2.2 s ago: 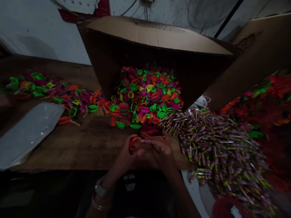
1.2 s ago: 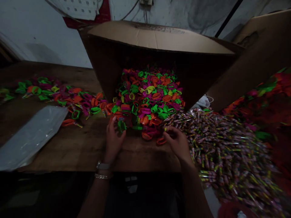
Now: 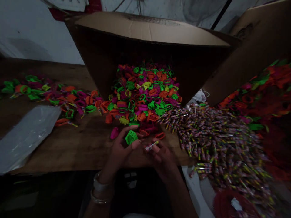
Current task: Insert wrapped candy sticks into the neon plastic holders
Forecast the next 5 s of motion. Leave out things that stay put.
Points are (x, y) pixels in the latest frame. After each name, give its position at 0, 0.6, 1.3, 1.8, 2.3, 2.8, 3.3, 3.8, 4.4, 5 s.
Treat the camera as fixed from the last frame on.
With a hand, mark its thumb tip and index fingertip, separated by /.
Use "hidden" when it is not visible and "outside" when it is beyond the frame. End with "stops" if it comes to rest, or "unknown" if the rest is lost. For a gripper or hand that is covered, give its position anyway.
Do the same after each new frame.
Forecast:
green plastic holder: (131, 137) (137, 145) (137, 145) (55, 99) stops
magenta plastic holder: (115, 133) (115, 133) (115, 133) (115, 133) (126, 139) (135, 144) (136, 147) (136, 144) hidden hidden
orange plastic holder: (109, 119) (109, 119) (109, 119) (109, 119) (109, 119) (109, 119) (109, 119) (109, 119) (109, 119) (125, 130)
left hand: (140, 140)/(137, 129) (148, 153)/(144, 145) (146, 146)/(144, 144) (97, 123)/(104, 122) unknown
right hand: (152, 147)/(153, 143) (155, 144)/(155, 138) (152, 144)/(151, 142) (166, 128)/(164, 122) (162, 120)/(159, 118) (149, 142)/(146, 138) (154, 146)/(151, 143) (155, 147)/(146, 144) (168, 131)/(170, 121) (167, 119)/(163, 119)

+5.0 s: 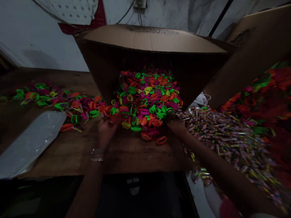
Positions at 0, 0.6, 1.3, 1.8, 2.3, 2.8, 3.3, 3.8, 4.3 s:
orange plastic holder: (127, 135) (143, 146) (141, 154) (140, 150) (138, 142) hidden hidden hidden hidden
wrapped candy stick: hidden (151, 141) (154, 144) (151, 147) (147, 135) hidden hidden hidden hidden
yellow plastic holder: (126, 125) (126, 125) (126, 125) (126, 125) (126, 125) (128, 125) (131, 145) (140, 150) (141, 149)
right hand: (169, 123)/(165, 123) (157, 144)/(154, 140) (160, 142)/(155, 141) (156, 146)/(150, 148) (161, 141)/(159, 132) (165, 120)/(163, 121) (164, 115)/(163, 118) (156, 144)/(154, 142) (155, 146)/(151, 145)

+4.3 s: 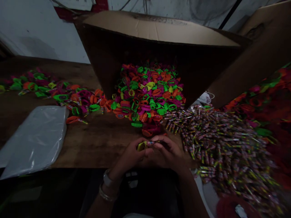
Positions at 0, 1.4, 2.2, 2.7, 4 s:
yellow plastic holder: (142, 145) (100, 102) hidden hidden hidden
green plastic holder: (137, 125) (138, 124) (140, 148) (144, 144) (142, 150)
left hand: (153, 151)/(151, 146) (137, 128)/(136, 125) (145, 144)/(145, 142) (153, 149)/(149, 144) (149, 154)/(149, 141)
right hand: (156, 143)/(152, 141) (175, 120)/(169, 117) (169, 119)/(166, 119) (157, 142)/(153, 141) (153, 144)/(151, 144)

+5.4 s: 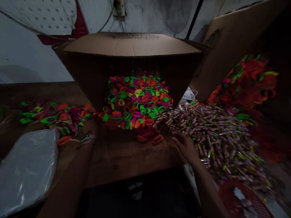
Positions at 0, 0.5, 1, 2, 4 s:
orange plastic holder: hidden (134, 145) (132, 151) (139, 146) hidden
left hand: (99, 120)/(98, 123) (132, 142)/(134, 137) (134, 150)/(134, 141) (140, 146)/(139, 139) (85, 127)/(93, 123)
right hand: (172, 137)/(169, 134) (171, 128)/(167, 127) unknown

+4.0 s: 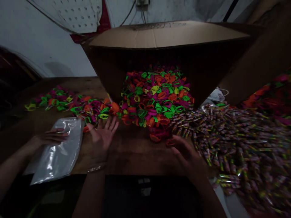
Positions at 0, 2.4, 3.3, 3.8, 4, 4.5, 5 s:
orange plastic holder: hidden hidden (137, 134) (144, 146) (143, 150) (145, 149) (127, 132)
wrapped candy stick: hidden hidden hidden (154, 143) (157, 147) (156, 147) (135, 128)
right hand: (174, 147)/(172, 137) (177, 156)/(173, 153) (175, 125)/(175, 122) (157, 142)/(157, 139) (160, 144)/(159, 143) (158, 143)/(157, 142) (165, 141)/(165, 130)

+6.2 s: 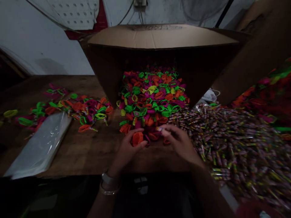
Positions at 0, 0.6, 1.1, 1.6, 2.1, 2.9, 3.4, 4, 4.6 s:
orange plastic holder: (137, 139) (144, 145) (146, 147) (117, 128) hidden hidden hidden hidden hidden
wrapped candy stick: (161, 130) (155, 144) (158, 147) hidden hidden hidden hidden hidden hidden
orange plastic holder: hidden hidden hidden hidden hidden (154, 135) (148, 145) (151, 154) (152, 153)
wrapped candy stick: hidden hidden hidden hidden hidden (165, 136) (149, 154) (163, 145) (163, 147)
left hand: (146, 142)/(142, 132) (155, 148)/(152, 145) (155, 149)/(153, 144) (119, 128)/(119, 120) (160, 117)/(157, 121) (153, 136)/(151, 129) (150, 139)/(149, 138) (154, 143)/(155, 149) (155, 143)/(155, 152)
right hand: (164, 129)/(160, 127) (160, 147)/(154, 144) (161, 147)/(155, 145) (161, 144)/(164, 129) (172, 128)/(166, 127) (164, 133)/(160, 131) (152, 150)/(149, 146) (165, 146)/(165, 143) (163, 148)/(165, 146)

